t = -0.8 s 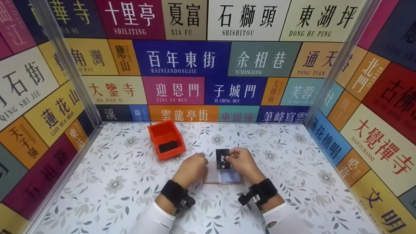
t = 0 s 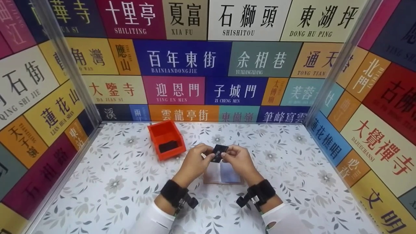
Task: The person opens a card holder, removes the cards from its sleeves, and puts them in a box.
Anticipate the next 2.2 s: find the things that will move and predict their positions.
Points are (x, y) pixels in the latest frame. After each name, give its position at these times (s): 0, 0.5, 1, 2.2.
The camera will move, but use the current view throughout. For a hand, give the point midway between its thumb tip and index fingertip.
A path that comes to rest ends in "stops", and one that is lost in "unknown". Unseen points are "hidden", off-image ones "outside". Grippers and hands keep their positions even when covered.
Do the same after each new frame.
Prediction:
black card with white print: (219, 153) (217, 153) (202, 142) (175, 144)
left hand: (219, 150) (217, 149) (204, 140) (175, 142)
right hand: (227, 151) (225, 152) (229, 157) (231, 167)

